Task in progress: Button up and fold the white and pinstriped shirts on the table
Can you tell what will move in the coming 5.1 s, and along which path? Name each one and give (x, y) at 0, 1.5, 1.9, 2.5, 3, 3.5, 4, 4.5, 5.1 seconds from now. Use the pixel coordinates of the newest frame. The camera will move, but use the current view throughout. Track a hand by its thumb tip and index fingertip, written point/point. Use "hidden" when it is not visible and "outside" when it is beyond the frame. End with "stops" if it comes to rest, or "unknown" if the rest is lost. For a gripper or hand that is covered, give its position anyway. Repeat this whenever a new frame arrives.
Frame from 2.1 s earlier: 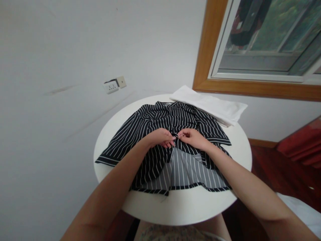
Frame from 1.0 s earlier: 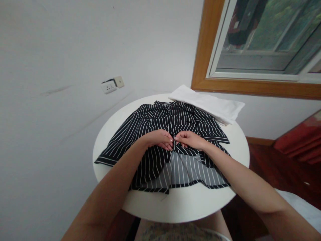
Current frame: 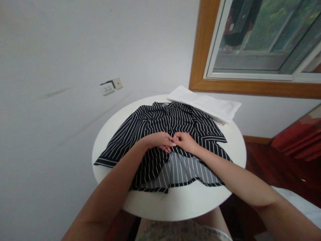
black pinstriped shirt: (171, 139) (171, 140) (170, 140) (170, 140) (170, 141) (170, 133) (170, 126) stops
left hand: (176, 147)/(173, 145) (173, 141)/(173, 141) (171, 138)/(171, 139) (172, 145)/(168, 146) (171, 142)/(168, 144) (166, 130)/(167, 133) (168, 124)/(167, 125) (169, 144)/(171, 139) (165, 134)/(165, 135)
right hand: (172, 139)/(175, 143) (173, 135)/(177, 140) (172, 135)/(175, 143) (171, 136)/(175, 142) (171, 137)/(173, 143) (177, 154)/(172, 141) (179, 131)/(177, 129) (184, 139)/(180, 128) (179, 122)/(183, 130)

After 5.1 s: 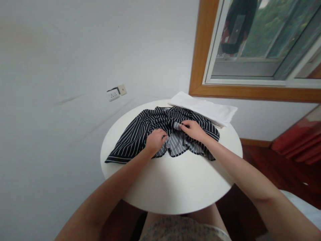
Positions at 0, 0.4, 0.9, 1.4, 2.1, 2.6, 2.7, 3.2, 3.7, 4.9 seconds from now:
black pinstriped shirt: (172, 130) (173, 131) (172, 132) (174, 138) (174, 142) (175, 145) (175, 145) (175, 142) (175, 143) (175, 160)
left hand: (168, 136)/(167, 137) (168, 143)/(171, 142) (154, 154)/(159, 144) (162, 148)/(165, 142) (171, 151)/(173, 149) (173, 163)/(176, 154) (173, 162)/(176, 152) (173, 156)/(175, 146) unknown
right hand: (180, 125)/(183, 132) (187, 135)/(185, 138) (197, 152)/(191, 142) (193, 147)/(188, 144) (191, 161)/(187, 160) (189, 165)/(184, 165) (188, 176)/(183, 175) (184, 164)/(183, 165) (183, 165)/(178, 167) (189, 169)/(183, 152)

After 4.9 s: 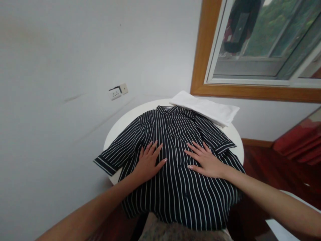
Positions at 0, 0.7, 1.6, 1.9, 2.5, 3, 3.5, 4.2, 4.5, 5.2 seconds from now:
black pinstriped shirt: (177, 159) (176, 165) (178, 167) (179, 168) (178, 168) (177, 170) (177, 170) (177, 170) (178, 168) (177, 165)
left hand: (165, 160)/(163, 145) (166, 158)/(168, 147) (153, 152)/(155, 143) (156, 159)/(155, 149) (169, 138)/(167, 132) (171, 130)/(169, 127) (168, 125)/(167, 127) (169, 128)/(168, 123) (169, 125)/(167, 120) (162, 119)/(159, 122)
right hand: (191, 169)/(185, 151) (185, 154)/(183, 142) (190, 144)/(188, 135) (192, 148)/(190, 138) (184, 134)/(184, 128) (179, 129)/(177, 128) (177, 132)/(173, 128) (182, 128)/(183, 122) (185, 123)/(188, 118) (185, 117)/(185, 117)

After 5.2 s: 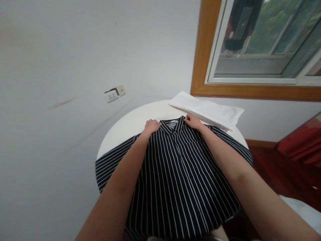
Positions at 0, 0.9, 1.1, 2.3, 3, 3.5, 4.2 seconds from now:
left hand: (161, 123)/(158, 126) (163, 121)/(159, 118) (165, 125)/(163, 121) (169, 128)/(169, 128) (170, 131)/(171, 130) stops
right hand: (185, 120)/(185, 120) (186, 119)/(185, 117) (183, 127)/(182, 124) (182, 126)/(182, 123) (173, 133)/(176, 128) (176, 130)/(177, 132) (177, 133)/(175, 132)

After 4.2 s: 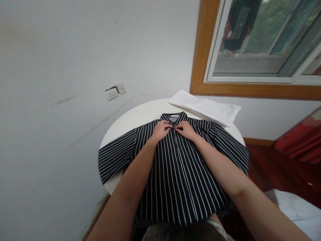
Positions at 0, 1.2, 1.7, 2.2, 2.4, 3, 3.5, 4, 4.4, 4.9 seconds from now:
left hand: (168, 129)/(172, 127) (171, 127)/(170, 127) (170, 128)/(172, 128) (171, 128)/(173, 128) (170, 128)/(173, 127) (169, 129)/(173, 128) (170, 128)/(172, 125) (170, 128)/(172, 126) (137, 127)/(136, 126) (117, 145)/(112, 147)

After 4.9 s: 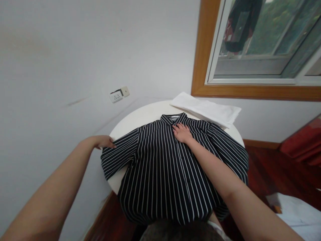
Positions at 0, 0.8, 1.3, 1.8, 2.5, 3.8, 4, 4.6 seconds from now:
left hand: (120, 145)/(115, 147) (158, 125)/(158, 130) (147, 128)/(150, 125) (141, 131)/(142, 128) (139, 131)/(136, 132) (149, 143)/(151, 138) (148, 151)/(150, 142) (147, 149)/(147, 140)

